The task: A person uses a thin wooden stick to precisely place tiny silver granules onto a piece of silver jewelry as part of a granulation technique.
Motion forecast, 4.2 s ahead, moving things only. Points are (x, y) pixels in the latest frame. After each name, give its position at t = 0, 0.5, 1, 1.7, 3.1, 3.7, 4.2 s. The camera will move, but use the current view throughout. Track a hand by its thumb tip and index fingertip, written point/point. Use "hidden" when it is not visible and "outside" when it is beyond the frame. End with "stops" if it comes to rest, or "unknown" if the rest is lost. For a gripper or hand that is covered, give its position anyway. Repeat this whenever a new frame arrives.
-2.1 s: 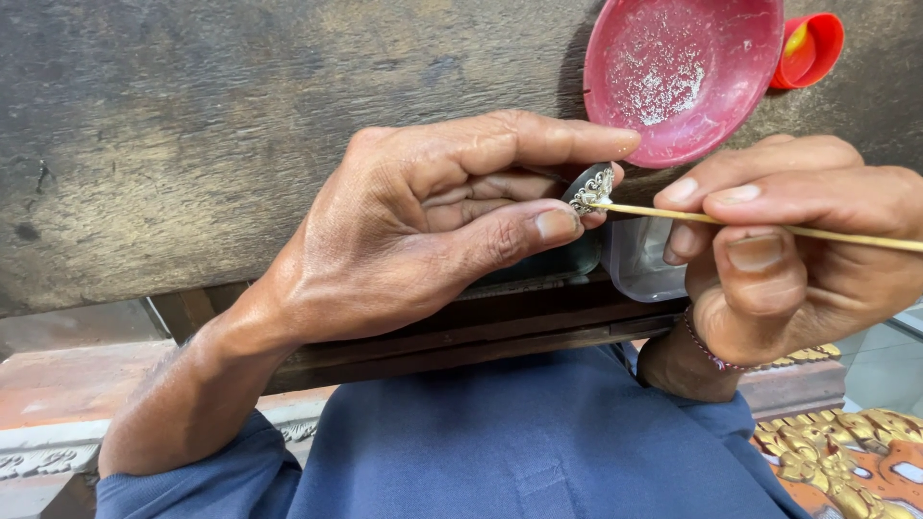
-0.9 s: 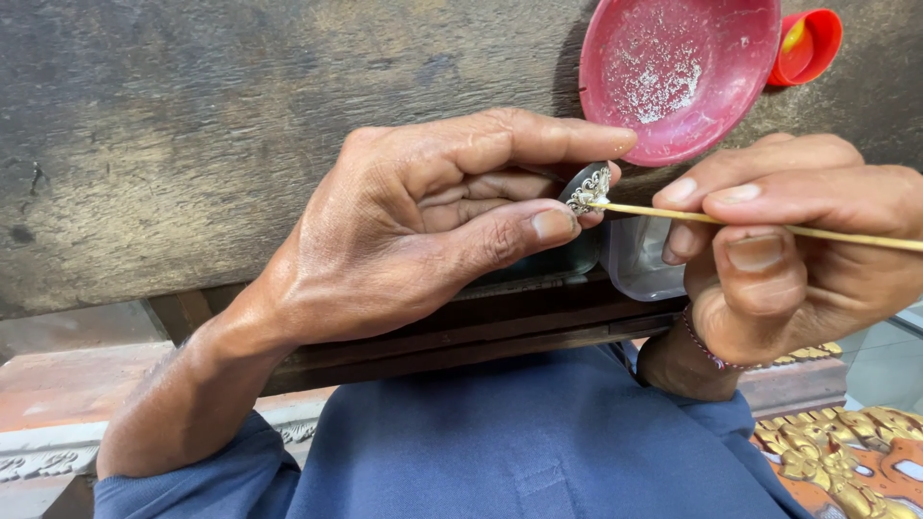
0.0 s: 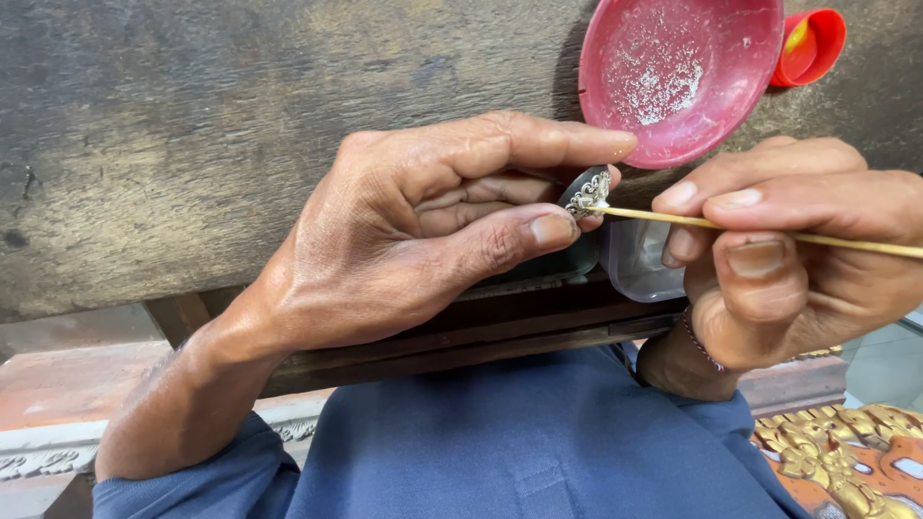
dark bead with silver filigree cap: (586, 195) (586, 192) (586, 192) (597, 185) (591, 156) (582, 161) (580, 165)
thin wooden stick: (772, 232) (770, 231) (770, 232) (798, 235) (837, 201) (805, 200) (801, 202)
left hand: (572, 231)/(625, 150) (568, 227)/(626, 150) (575, 229)/(625, 150) (578, 210)/(629, 133) (552, 150)/(634, 106) (536, 162)/(624, 109) (529, 165)/(623, 112)
right hand: (757, 207)/(737, 217) (752, 204)/(737, 215) (756, 207)/(741, 218) (815, 223)/(785, 223) (803, 180)/(788, 179) (780, 183)/(774, 175) (774, 182)/(767, 180)

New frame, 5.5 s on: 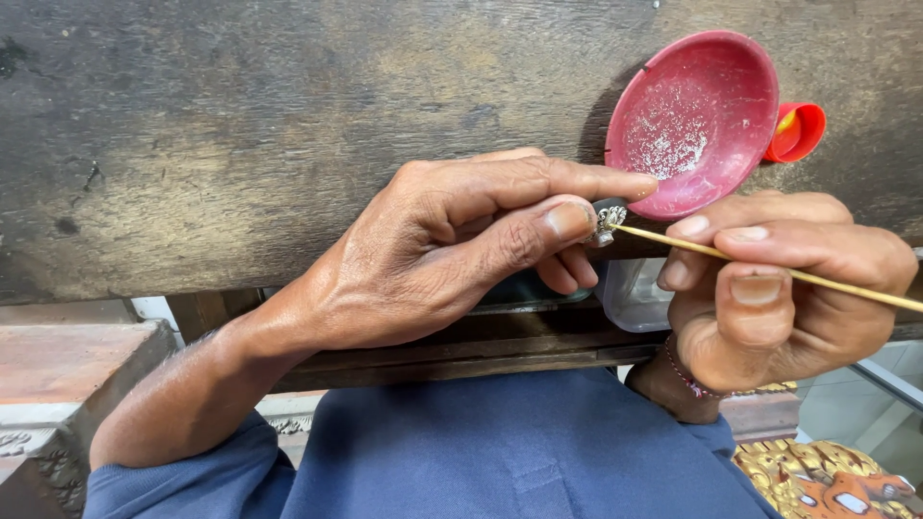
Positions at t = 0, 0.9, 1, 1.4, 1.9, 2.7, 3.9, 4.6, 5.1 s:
right hand: (757, 254)/(753, 244) (781, 253)/(756, 252) (779, 254)/(760, 250) (769, 253)/(752, 249) (759, 254)/(748, 246) (768, 250)/(748, 250) (765, 254)/(744, 247) (766, 249)/(735, 253) (762, 255)/(737, 255)

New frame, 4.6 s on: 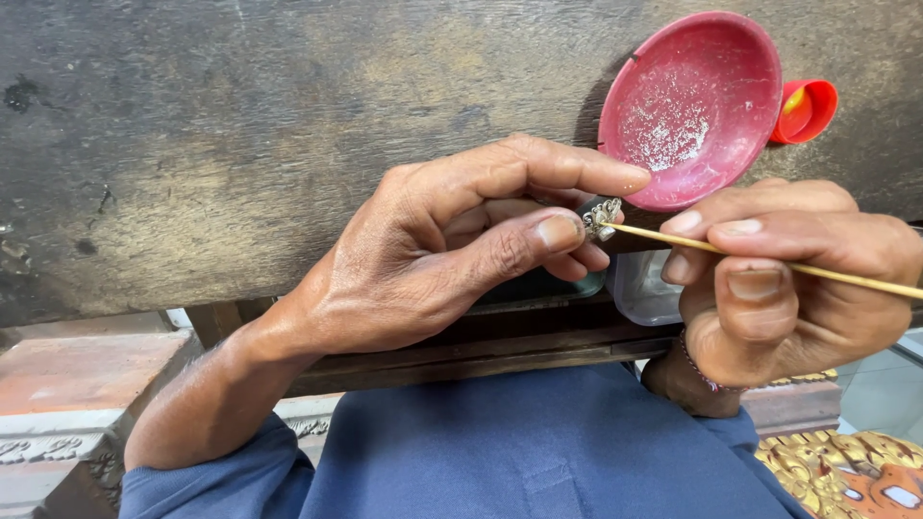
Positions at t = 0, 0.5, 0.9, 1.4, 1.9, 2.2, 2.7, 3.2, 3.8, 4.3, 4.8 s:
left hand: (562, 226)/(629, 183) (565, 227)/(635, 184) (563, 228)/(634, 181) (564, 227)/(634, 180) (565, 226)/(635, 179) (567, 225)/(634, 180) (570, 230)/(624, 171) (565, 232)/(617, 163) (566, 241)/(613, 171) stops
right hand: (762, 239)/(735, 243) (759, 246)/(738, 245) (766, 246)/(745, 244) (759, 245)/(740, 242) (759, 244)/(743, 244) (759, 242)/(743, 243) (773, 243)/(754, 248) (765, 244)/(743, 247) (750, 254)/(723, 250) stops

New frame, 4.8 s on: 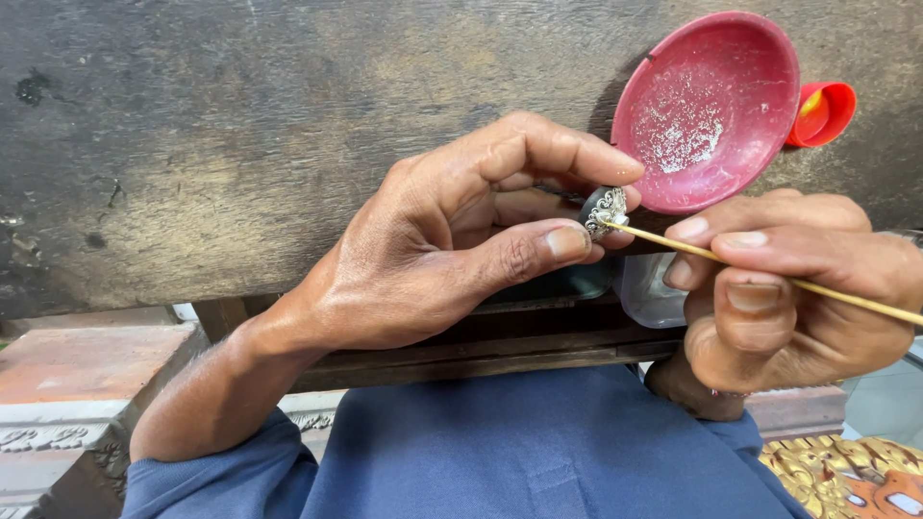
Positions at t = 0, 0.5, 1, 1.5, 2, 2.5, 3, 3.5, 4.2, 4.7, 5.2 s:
dark bead with silver filigree cap: (604, 212) (606, 211) (606, 214) (606, 214) (607, 214) (608, 214) (612, 212) (617, 209) (620, 205) (621, 206) (632, 201)
thin wooden stick: (773, 274) (774, 275) (778, 275) (776, 276) (775, 276) (773, 277) (834, 295) outside outside outside outside
left hand: (580, 240)/(628, 172) (584, 242)/(626, 174) (580, 244)/(628, 175) (581, 245)/(629, 178) (582, 243)/(629, 175) (585, 247)/(630, 177) (586, 247)/(626, 176) (587, 244)/(622, 174) (590, 243)/(626, 169) (593, 241)/(623, 171) (605, 250)/(629, 164)
right hand: (761, 258)/(739, 250) (763, 253)/(745, 255) (764, 258)/(746, 250) (759, 257)/(748, 254) (761, 254)/(743, 255) (757, 257)/(742, 254) (795, 270)/(783, 258) outside outside outside outside

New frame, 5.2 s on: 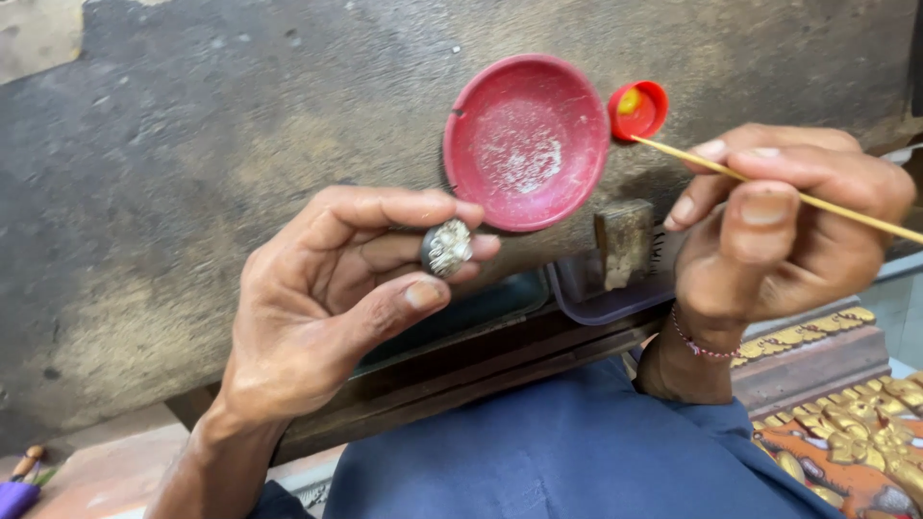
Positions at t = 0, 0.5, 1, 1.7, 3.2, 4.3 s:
dark bead with silver filigree cap: (447, 248) (415, 252) (417, 254) (420, 252) (439, 256) (445, 243)
thin wooden stick: (786, 192) (610, 316) (609, 315) (598, 318) (659, 288) (717, 194)
left hand: (434, 296)/(435, 218) (398, 305)/(426, 214) (399, 304)/(425, 211) (406, 298)/(427, 210) (403, 287)/(459, 209) (415, 266)/(463, 206)
right hand: (769, 184)/(758, 163) (568, 303)/(585, 280) (560, 299)/(561, 273) (546, 302)/(552, 271) (624, 279)/(625, 242) (689, 187)/(678, 130)

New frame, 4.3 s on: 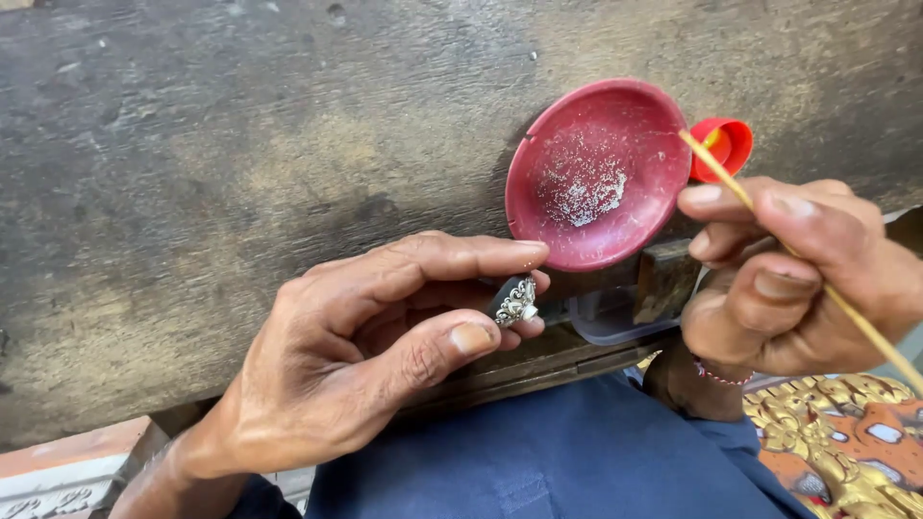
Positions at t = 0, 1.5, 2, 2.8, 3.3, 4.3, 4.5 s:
thin wooden stick: (808, 267) (756, 251) (752, 251) (764, 249) (758, 251) stops
right hand: (772, 250)/(777, 188) (721, 236)/(714, 218) (717, 241)/(709, 217) (743, 229)/(732, 222) (735, 225)/(736, 223) (720, 230)/(722, 218) (718, 227)/(721, 215)

